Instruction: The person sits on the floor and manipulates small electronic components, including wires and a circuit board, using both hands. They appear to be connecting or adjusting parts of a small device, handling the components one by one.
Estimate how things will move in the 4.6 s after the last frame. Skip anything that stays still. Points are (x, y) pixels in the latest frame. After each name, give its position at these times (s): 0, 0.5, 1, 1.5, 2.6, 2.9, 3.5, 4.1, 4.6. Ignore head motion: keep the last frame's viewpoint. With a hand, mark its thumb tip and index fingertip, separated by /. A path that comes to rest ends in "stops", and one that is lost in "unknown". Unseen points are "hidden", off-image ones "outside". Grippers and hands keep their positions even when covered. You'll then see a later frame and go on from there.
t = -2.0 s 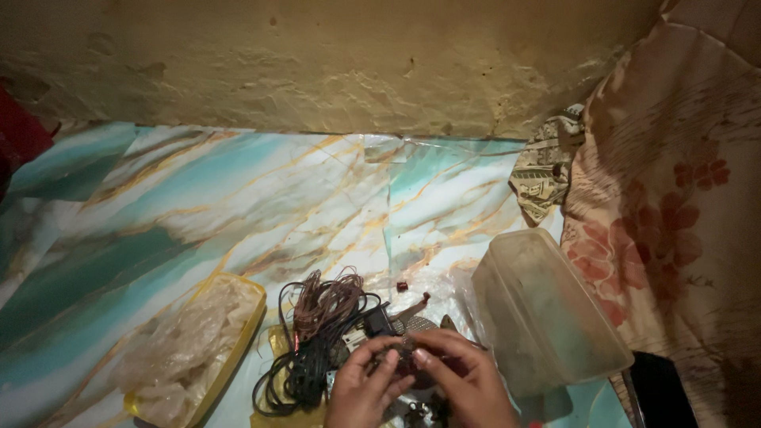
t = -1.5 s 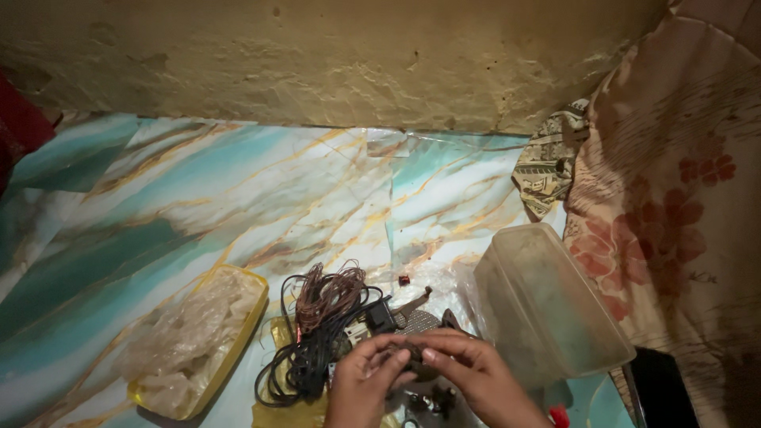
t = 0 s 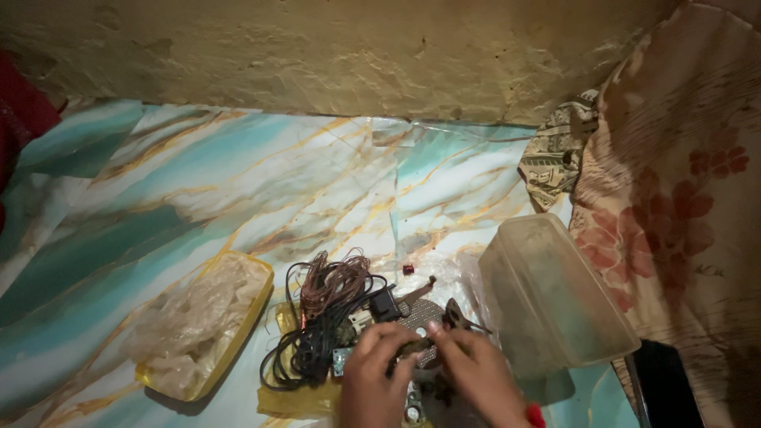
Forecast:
small dark metal component: (415, 347) (420, 351) (409, 348) (408, 354) (412, 360) (411, 358) (400, 334) stops
left hand: (412, 358)/(413, 337) (428, 363)/(416, 339) (415, 347)/(404, 327) (419, 348)/(406, 340) (407, 339)/(409, 358) (404, 336)/(411, 351) (396, 333)/(397, 318) (407, 347)/(410, 321) (405, 347)/(397, 322)
right hand: (440, 333)/(444, 357) (437, 331)/(434, 350) (432, 335)/(428, 348) (430, 335)/(441, 369) (426, 337)/(438, 370) (425, 336)/(432, 368) (419, 334)/(407, 355) (419, 343)/(417, 330) (421, 337)/(419, 336)

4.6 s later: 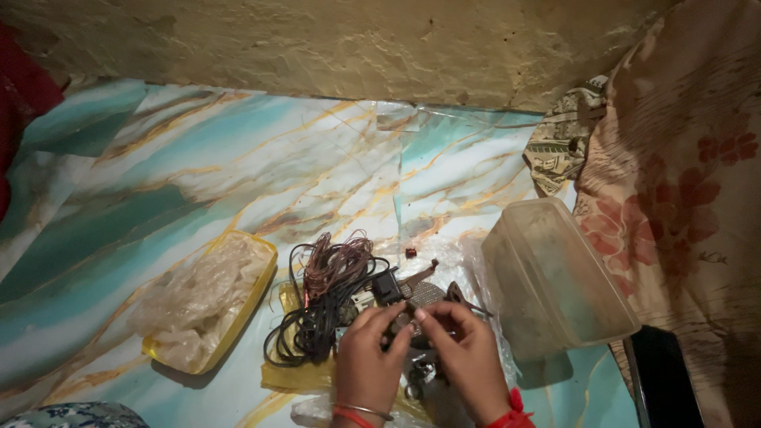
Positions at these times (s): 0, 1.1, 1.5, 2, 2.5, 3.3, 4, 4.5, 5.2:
small dark metal component: (405, 321) (411, 318) (413, 322) (413, 321) (410, 323) (407, 344) (400, 355) (408, 357) (402, 370)
left hand: (409, 328)/(401, 304) (402, 327)/(403, 305) (406, 329)/(406, 310) (405, 329)/(402, 310) (406, 330)/(400, 313) (406, 352)/(397, 337) (407, 366)/(401, 333) (406, 366)/(405, 343) (413, 373)/(418, 354)
right hand: (424, 319)/(422, 319) (426, 320)/(418, 323) (425, 331)/(429, 330) (429, 324)/(437, 320) (435, 318)/(425, 341) (432, 346)/(421, 348) (422, 364)/(434, 352) (420, 358)/(432, 350) (426, 366)/(440, 360)

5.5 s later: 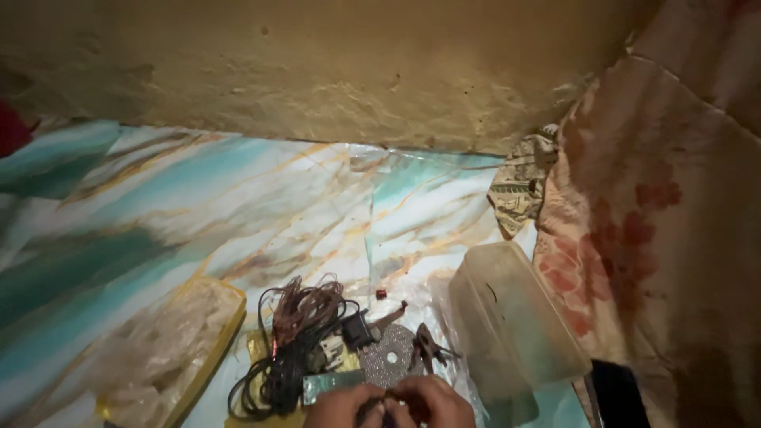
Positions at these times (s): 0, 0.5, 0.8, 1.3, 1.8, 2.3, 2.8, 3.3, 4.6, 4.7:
small dark metal component: (375, 408) (366, 384) (365, 382) (360, 379) (361, 377) (356, 377) (365, 384) (384, 389) stops
left hand: (377, 413)/(378, 395) (381, 391)/(375, 377) (379, 388)/(372, 374) (373, 385)/(364, 373) (374, 383)/(368, 368) (367, 381)/(360, 370) (379, 391)/(372, 379) (385, 399)/(383, 379) stops
right hand: (396, 402)/(403, 390) (439, 372)/(457, 343) (514, 328)/(536, 301) (529, 288)/(541, 267) (503, 256)/(509, 241) (561, 278)/(572, 262) (496, 375)/(503, 359) (402, 394)/(407, 380) stops

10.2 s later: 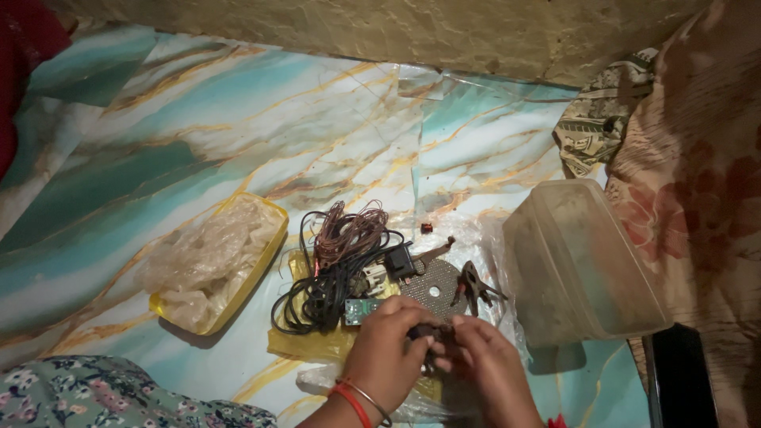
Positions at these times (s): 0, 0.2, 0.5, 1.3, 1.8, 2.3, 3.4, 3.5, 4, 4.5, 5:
left hand: (426, 340)/(434, 323) (427, 340)/(422, 307) (430, 344)/(423, 316) (425, 342)/(428, 322) stops
right hand: (461, 324)/(450, 326) (450, 335)/(443, 320) (447, 335)/(443, 320) (441, 334)/(445, 318) (444, 339)/(446, 313) (451, 332)/(454, 310) (442, 332)/(455, 312) stops

